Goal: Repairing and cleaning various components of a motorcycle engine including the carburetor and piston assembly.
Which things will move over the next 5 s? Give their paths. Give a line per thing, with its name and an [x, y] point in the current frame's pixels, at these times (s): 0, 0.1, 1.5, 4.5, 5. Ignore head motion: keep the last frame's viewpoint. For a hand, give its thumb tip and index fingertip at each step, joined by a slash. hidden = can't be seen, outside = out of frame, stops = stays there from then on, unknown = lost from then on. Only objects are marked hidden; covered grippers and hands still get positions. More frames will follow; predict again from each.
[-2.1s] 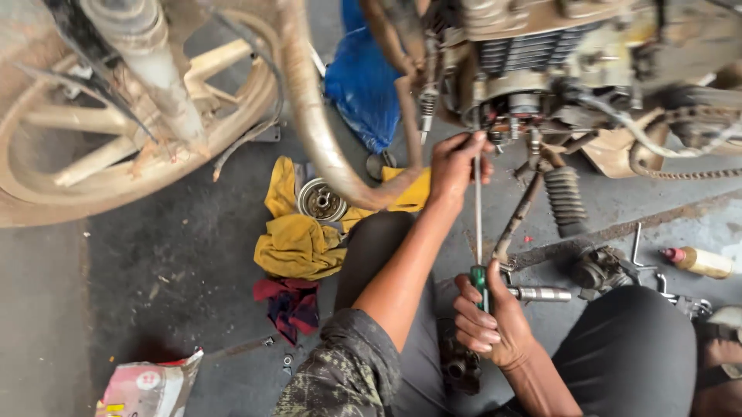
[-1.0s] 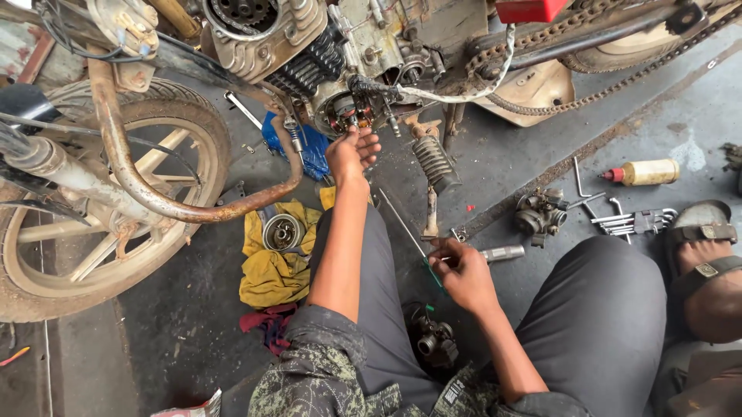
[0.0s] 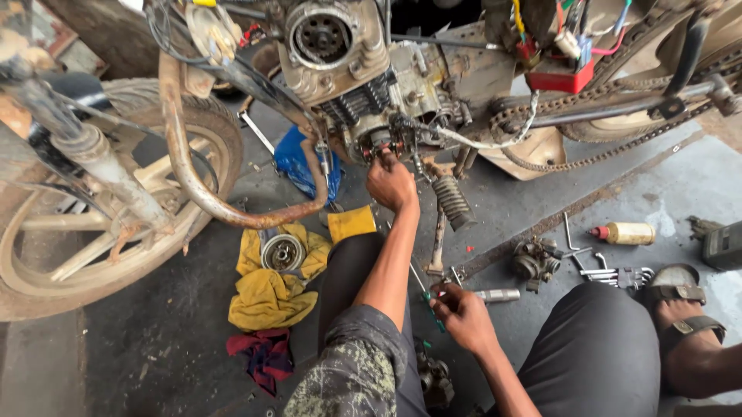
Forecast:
left hand: [384, 147]/[396, 163] [384, 147]/[399, 159] [378, 161]/[392, 170] outside unknown

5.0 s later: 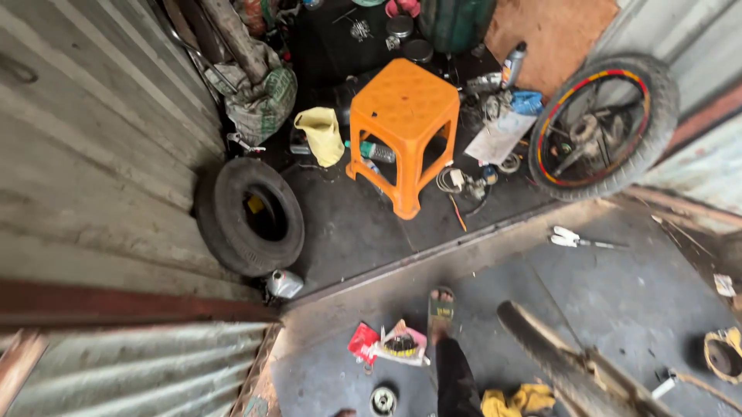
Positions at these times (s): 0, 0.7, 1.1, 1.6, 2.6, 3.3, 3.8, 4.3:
black motorcycle seat: [362, 90] [362, 90] [362, 90] [345, 359] hidden outside outside outside

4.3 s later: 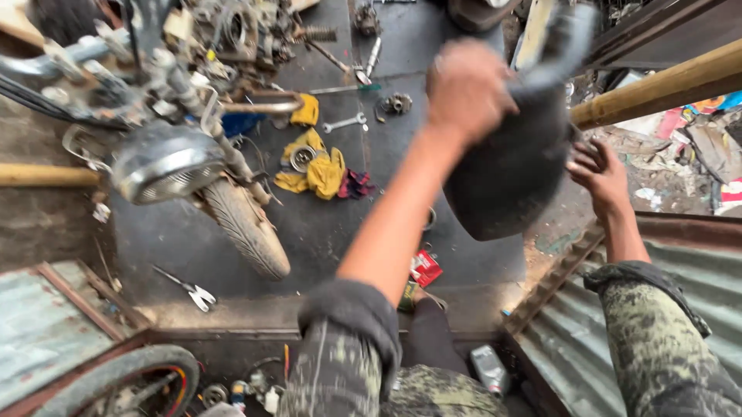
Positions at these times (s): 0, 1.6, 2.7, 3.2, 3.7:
black motorcycle seat: [516, 139] [440, 83] stops
right hand: [558, 177]/[572, 142] [435, 116]/[439, 111] [422, 47]/[437, 32] [427, 79]/[441, 60] [425, 74]/[437, 50]

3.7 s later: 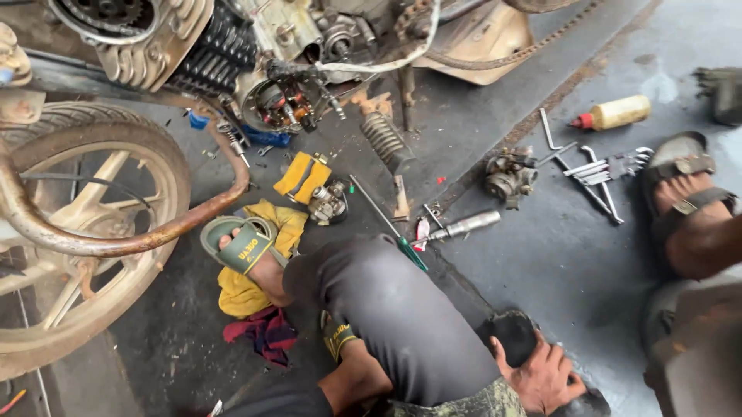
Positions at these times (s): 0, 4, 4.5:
left hand: [295, 401]/[272, 387] [140, 323]/[133, 317] [279, 165]/[271, 164]
right hand: [498, 338]/[543, 334] [503, 219]/[507, 214] unknown

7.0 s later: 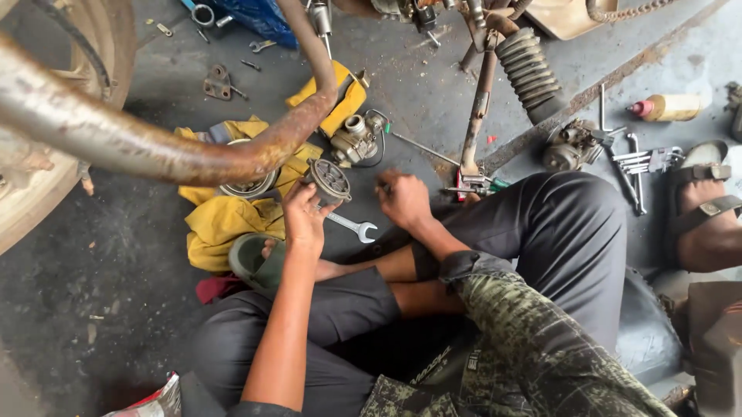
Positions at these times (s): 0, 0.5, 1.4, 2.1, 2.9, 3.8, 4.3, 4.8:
green-handled screwdriver: [452, 161] [452, 161] [466, 158] [324, 228] [240, 387] outside outside outside
round ribbed metal engine cover: [329, 182] [322, 182] [313, 189] [284, 191] [280, 200] [283, 258] [296, 258] [284, 269]
left hand: [314, 185]/[319, 179] [298, 187]/[306, 173] [291, 177]/[305, 172] [238, 179]/[263, 172] [233, 184]/[264, 179] [244, 226]/[274, 232] [266, 226]/[287, 235] [247, 244]/[281, 241]
right hand: [381, 190]/[381, 181] [440, 185]/[442, 181] [437, 162]/[438, 137] [362, 183]/[339, 168] [335, 265]/[314, 229] [361, 317]/[336, 284] [361, 317]/[335, 283] [355, 320]/[325, 280]

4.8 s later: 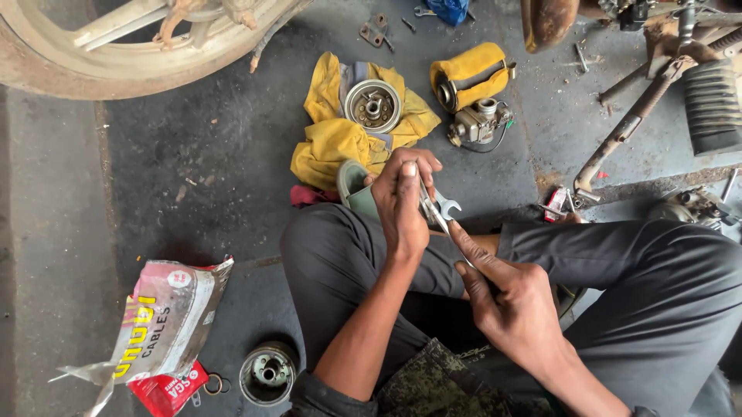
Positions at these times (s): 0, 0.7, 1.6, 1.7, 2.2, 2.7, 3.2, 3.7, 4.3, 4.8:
green-handled screwdriver: [481, 276] [487, 282] [507, 286] [504, 279] [507, 264] [517, 294] [506, 277] [509, 284] stops
round ribbed metal engine cover: [424, 199] [430, 205] [423, 192] [424, 196] [444, 206] [438, 191] [432, 196] [437, 205] stops
left hand: [407, 161]/[428, 174] [421, 173]/[437, 178] [364, 154]/[446, 147] [367, 155]/[450, 150] [395, 162]/[477, 174] [407, 164]/[457, 165] [416, 169]/[438, 176] [435, 178]/[436, 185] [440, 182]/[434, 187] [432, 174]/[435, 187]
right hand: [465, 274]/[454, 226] [481, 279]/[460, 226] [492, 281]/[484, 247] [492, 275]/[482, 241] [493, 261]/[479, 213] [493, 276]/[483, 225] [486, 273]/[468, 231] [494, 281]/[465, 239] [504, 287]/[470, 239] [496, 277]/[463, 231]

